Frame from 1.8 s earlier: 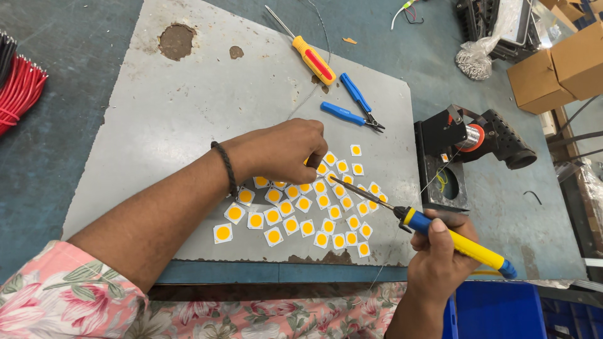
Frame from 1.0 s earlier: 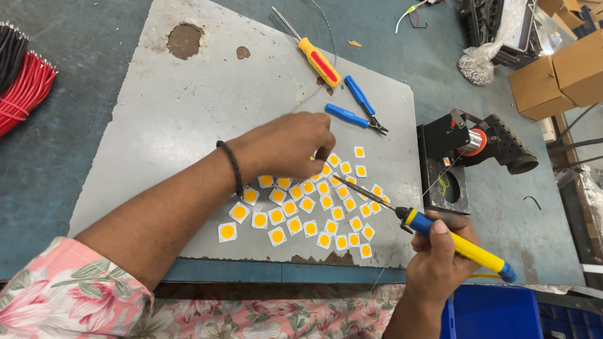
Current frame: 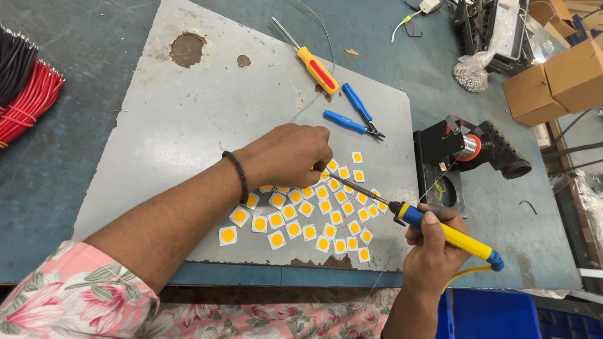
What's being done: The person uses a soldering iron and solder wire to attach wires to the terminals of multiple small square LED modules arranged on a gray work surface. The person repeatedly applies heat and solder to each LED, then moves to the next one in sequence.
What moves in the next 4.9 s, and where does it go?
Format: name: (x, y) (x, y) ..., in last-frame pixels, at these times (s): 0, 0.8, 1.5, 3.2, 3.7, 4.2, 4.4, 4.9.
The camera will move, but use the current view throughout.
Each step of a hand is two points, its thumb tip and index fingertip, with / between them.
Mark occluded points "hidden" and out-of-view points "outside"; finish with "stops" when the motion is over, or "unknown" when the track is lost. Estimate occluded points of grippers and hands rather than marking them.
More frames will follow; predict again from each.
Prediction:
yellow and blue soldering iron: (416, 217) (434, 215) (397, 154) hidden (474, 197) (428, 186) (426, 183) (436, 185)
long strand of solder wire: (333, 66) (336, 72) hidden (376, 95) (372, 70) (373, 80) stops
left hand: (314, 174)/(315, 171) (327, 128)/(323, 123) (352, 137)/(346, 138) (320, 161)/(329, 144) (301, 163)/(305, 155) (306, 170)/(302, 165) (306, 170)/(304, 163) (305, 162)/(303, 155)
right hand: (431, 215)/(426, 211) (454, 227)/(447, 208) (379, 165)/(398, 146) (577, 264)/(548, 252) (502, 195)/(488, 191) (444, 176)/(439, 179) (441, 174)/(437, 177) (451, 175)/(446, 180)

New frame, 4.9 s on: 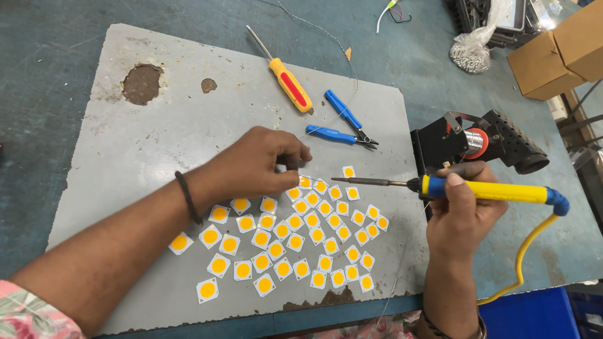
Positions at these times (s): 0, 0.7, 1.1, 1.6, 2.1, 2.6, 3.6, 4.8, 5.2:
yellow and blue soldering iron: (438, 187) (417, 184) (423, 184) (414, 185) (413, 182) (400, 181) (397, 180) (395, 180) (404, 174)
long strand of solder wire: (357, 83) (356, 82) (355, 82) (357, 82) (355, 82) (354, 81) (348, 77) stops
left hand: (294, 178)/(292, 170) (289, 179)/(280, 175) (285, 177)/(277, 175) (289, 178)/(281, 175) (284, 174)/(272, 167) (283, 174)/(267, 166) (273, 175)/(268, 168) (274, 177)/(270, 171) (268, 167)/(260, 160)
right hand: (454, 175)/(448, 181) (430, 174)/(425, 175) (437, 175)/(432, 176) (429, 176)/(424, 175) (427, 172)/(422, 172) (413, 172)/(409, 170) (410, 171)/(405, 168) (407, 171)/(404, 169) (417, 167)/(412, 163)

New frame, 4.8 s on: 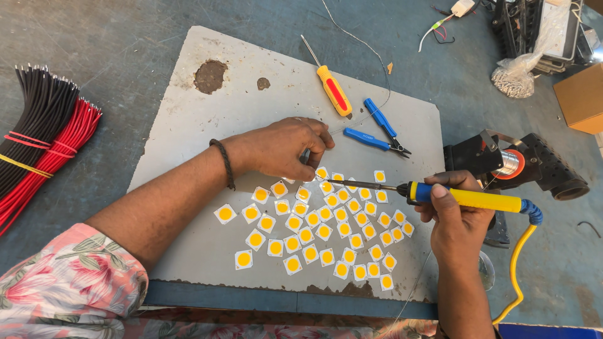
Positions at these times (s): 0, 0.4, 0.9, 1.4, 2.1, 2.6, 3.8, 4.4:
yellow and blue soldering iron: (425, 193) (435, 188) (409, 187) (406, 186) (399, 191) (396, 191) (408, 193) (439, 198)
left hand: (308, 176)/(304, 170) (303, 166)/(296, 159) (301, 166)/(295, 159) (300, 164)/(296, 158) (286, 164)/(281, 157) (285, 165)/(281, 158) (296, 180)/(290, 173) (307, 175)/(301, 170)
right hand: (438, 185)/(434, 184) (449, 183)/(444, 179) (418, 185)/(416, 177) (417, 185)/(414, 177) (405, 194)/(403, 181) (403, 194)/(401, 180) (421, 190)/(419, 184) (456, 196)/(449, 191)

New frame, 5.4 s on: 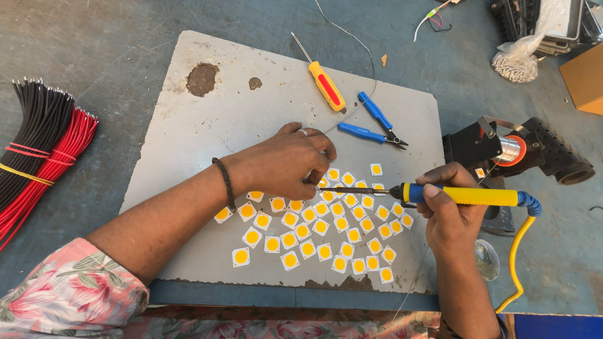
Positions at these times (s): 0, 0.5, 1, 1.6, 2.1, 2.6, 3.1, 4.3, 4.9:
yellow and blue soldering iron: (417, 193) (417, 193) (460, 187) (451, 195) (431, 194) (429, 191) (428, 194) (443, 197) (421, 196)
long strand of solder wire: (375, 83) (376, 83) (379, 65) (378, 86) (377, 86) (377, 85) (373, 85) (373, 86) (373, 91)
left hand: (307, 193)/(300, 188) (309, 193)/(303, 188) (320, 151)/(316, 145) (320, 184)/(314, 183) (318, 188)/(311, 187) (319, 186)/(313, 184) (309, 189)/(305, 188) (320, 192)/(314, 189) (314, 199)/(305, 196)
right hand: (430, 188)/(429, 185) (430, 187)/(430, 184) (481, 188)/(472, 183) (470, 191)/(461, 189) (445, 188)/(441, 186) (444, 186)/(440, 182) (444, 189)/(440, 184) (464, 193)/(456, 190) (436, 192)/(431, 187)

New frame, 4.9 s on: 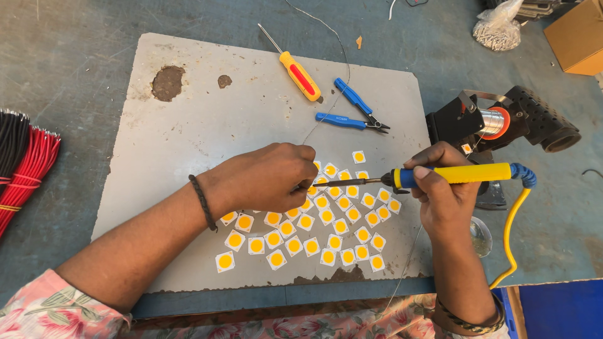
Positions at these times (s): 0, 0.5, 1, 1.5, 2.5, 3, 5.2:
yellow and blue soldering iron: (409, 178) (415, 179) (429, 180) (422, 181) (421, 191) (419, 190) hidden
long strand of solder wire: (349, 75) (349, 76) (347, 74) (352, 80) (356, 87) (357, 86) hidden
left hand: (301, 193)/(291, 191) (304, 192)/(295, 192) (311, 182)/(302, 180) (310, 200)/(309, 195) (309, 207)/(306, 205) (311, 207)/(308, 205) unknown
right hand: (423, 173)/(419, 168) (430, 174)/(425, 169) (446, 175)/(439, 172) (438, 176)/(432, 173) (438, 188)/(428, 183) (436, 187)/(427, 181) outside

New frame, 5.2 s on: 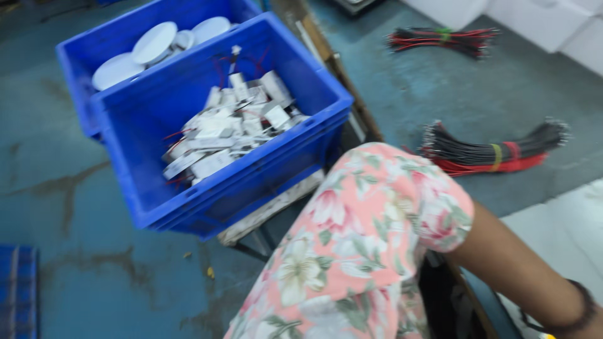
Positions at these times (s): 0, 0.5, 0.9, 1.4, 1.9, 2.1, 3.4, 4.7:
long strand of solder wire: hidden hidden hidden (553, 217) (538, 214) stops
right hand: (373, 208)/(357, 192) (381, 204)/(366, 189) outside outside outside outside outside outside

